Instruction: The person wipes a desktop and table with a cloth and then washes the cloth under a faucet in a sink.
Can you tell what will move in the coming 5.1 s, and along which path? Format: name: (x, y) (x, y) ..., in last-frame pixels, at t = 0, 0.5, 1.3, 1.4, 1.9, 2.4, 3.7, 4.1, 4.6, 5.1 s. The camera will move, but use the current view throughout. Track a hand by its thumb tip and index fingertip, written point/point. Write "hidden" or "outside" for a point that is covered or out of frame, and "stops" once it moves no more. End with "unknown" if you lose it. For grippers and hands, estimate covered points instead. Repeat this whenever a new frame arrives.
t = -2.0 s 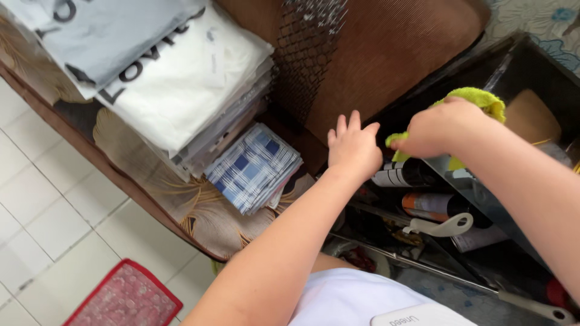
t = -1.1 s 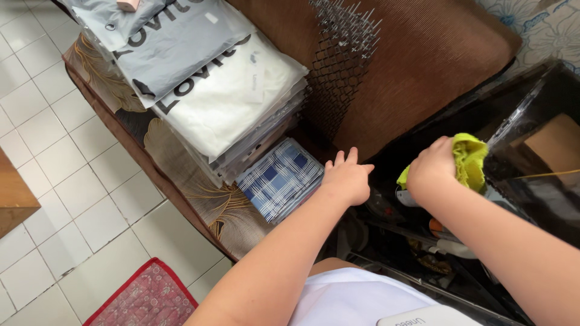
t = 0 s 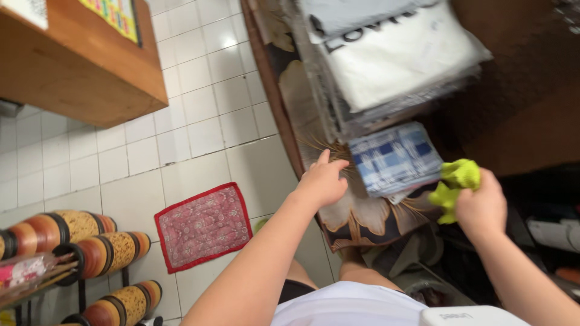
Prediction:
lime green cloth: (455, 186) (195, 161) outside outside outside outside outside outside outside outside
left hand: (341, 184)/(345, 165) (178, 156)/(186, 145) outside outside outside outside outside outside outside outside
right hand: (468, 189)/(471, 173) (193, 156)/(196, 140) (1, 126)/(24, 122) outside/(10, 107) outside outside outside outside outside outside

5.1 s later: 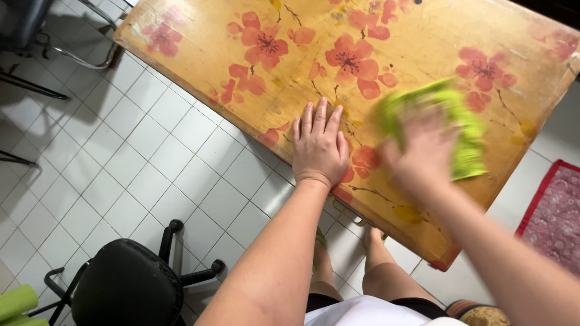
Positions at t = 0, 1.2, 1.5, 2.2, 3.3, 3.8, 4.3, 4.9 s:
lime green cloth: (435, 125) (126, 236) (23, 247) outside outside outside outside outside
left hand: (340, 135)/(336, 106) (105, 270)/(105, 253) (36, 265)/(22, 250) outside outside outside outside outside
right hand: (386, 145)/(403, 105) (108, 217)/(113, 208) outside/(2, 224) outside outside outside outside outside

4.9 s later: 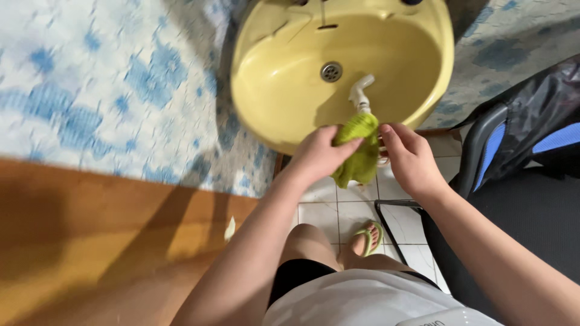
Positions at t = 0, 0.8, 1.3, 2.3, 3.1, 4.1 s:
lime green cloth: (359, 150) (307, 60) (330, 103) (349, 98) (347, 104) (336, 111)
white and chrome hand sprayer: (360, 93) (357, 89) (362, 94) (398, 92) (391, 114) (386, 95)
left hand: (357, 145)/(348, 141) (302, 42)/(303, 44) (356, 56)/(357, 76) (367, 90)/(367, 90) (342, 119)/(342, 117) (342, 96)/(335, 98)
right hand: (383, 129)/(373, 133) (360, 115)/(372, 93) (369, 111)/(374, 106) (411, 83)/(400, 123) (403, 106)/(391, 147) (398, 91)/(385, 133)

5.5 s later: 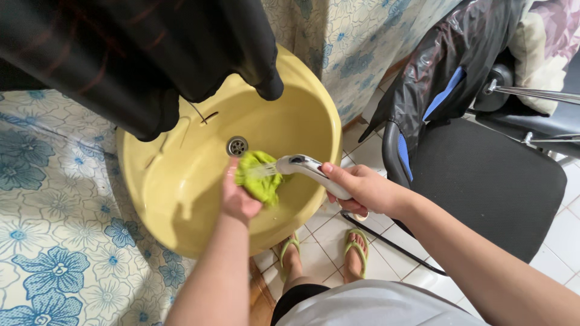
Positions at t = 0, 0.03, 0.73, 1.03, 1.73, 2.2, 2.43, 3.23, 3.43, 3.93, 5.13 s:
lime green cloth: (259, 177) (262, 180) (238, 189) (247, 182) (238, 174) (245, 176) (248, 171) (248, 175) (248, 179) (258, 184) (238, 178)
white and chrome hand sprayer: (312, 168) (311, 170) (300, 178) (300, 180) (297, 166) (291, 171) (298, 167) (299, 177) (300, 177) (300, 185) (307, 173)
left hand: (236, 161)/(253, 160) (242, 162)/(258, 161) (208, 166)/(235, 166) (252, 171)/(255, 169) (234, 155)/(242, 155) (238, 152)/(249, 152) (244, 149)/(254, 151) (248, 158)/(248, 153) (224, 149)/(245, 161) (247, 159)/(251, 164) (231, 152)/(238, 163)
right hand: (325, 165)/(336, 201) (323, 166)/(335, 201) (313, 176)/(325, 209) (308, 179)/(324, 211) (309, 165)/(318, 201) (305, 170)/(313, 204) (310, 168)/(321, 202) (316, 174)/(321, 207) (312, 177)/(323, 207) (314, 184)/(315, 206) (323, 175)/(330, 206)

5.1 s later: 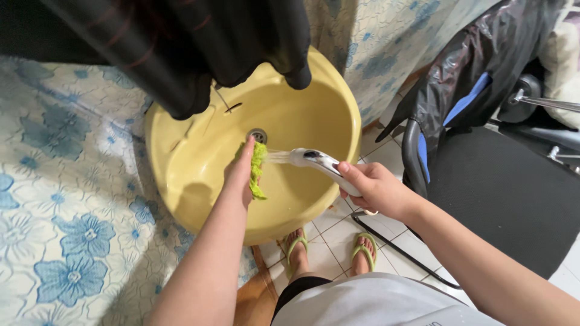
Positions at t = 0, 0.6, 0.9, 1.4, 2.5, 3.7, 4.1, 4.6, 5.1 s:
lime green cloth: (256, 168) (257, 178) (268, 152) (276, 160) (265, 180) (253, 165) (268, 179) (259, 173) (257, 159)
white and chrome hand sprayer: (326, 163) (329, 161) (328, 157) (350, 131) (341, 142) (336, 148) (336, 156) (327, 158) (319, 163)
left hand: (252, 141)/(256, 153) (264, 163)/(252, 148) (244, 127)/(251, 130) (259, 145)/(259, 144) (233, 170)/(225, 162) (237, 141)/(249, 148) (247, 174)/(258, 180) (241, 161)/(242, 156) (240, 150)/(255, 149)
right hand: (342, 165)/(345, 197) (347, 160)/(349, 197) (346, 156)/(348, 192) (365, 126)/(354, 169) (358, 136)/(351, 180) (351, 141)/(351, 184) (354, 150)/(353, 193) (343, 150)/(349, 188) (331, 154)/(340, 192)

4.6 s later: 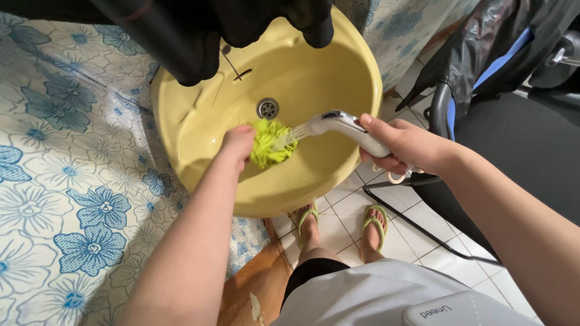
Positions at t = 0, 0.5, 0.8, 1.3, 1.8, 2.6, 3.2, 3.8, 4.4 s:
lime green cloth: (271, 144) (270, 130) (279, 135) (287, 141) (275, 131) (273, 123) (239, 146) (244, 152) (283, 116)
white and chrome hand sprayer: (348, 126) (339, 132) (344, 122) (359, 113) (351, 111) (358, 101) (275, 112) (304, 129) hidden
left hand: (252, 132)/(254, 127) (252, 120)/(267, 119) (246, 118)/(271, 118) (252, 126)/(270, 123) (270, 129)/(270, 117) (251, 119)/(263, 114) (225, 114)/(230, 125) (246, 152)/(241, 145) (266, 125)/(272, 105)
right hand: (367, 117)/(371, 158) (353, 122)/(361, 162) (361, 115)/(360, 161) (379, 104)/(369, 149) (372, 103)/(364, 149) (381, 92)/(366, 142) (278, 107)/(306, 136) (336, 141)/(316, 123) (292, 144)/(292, 86)

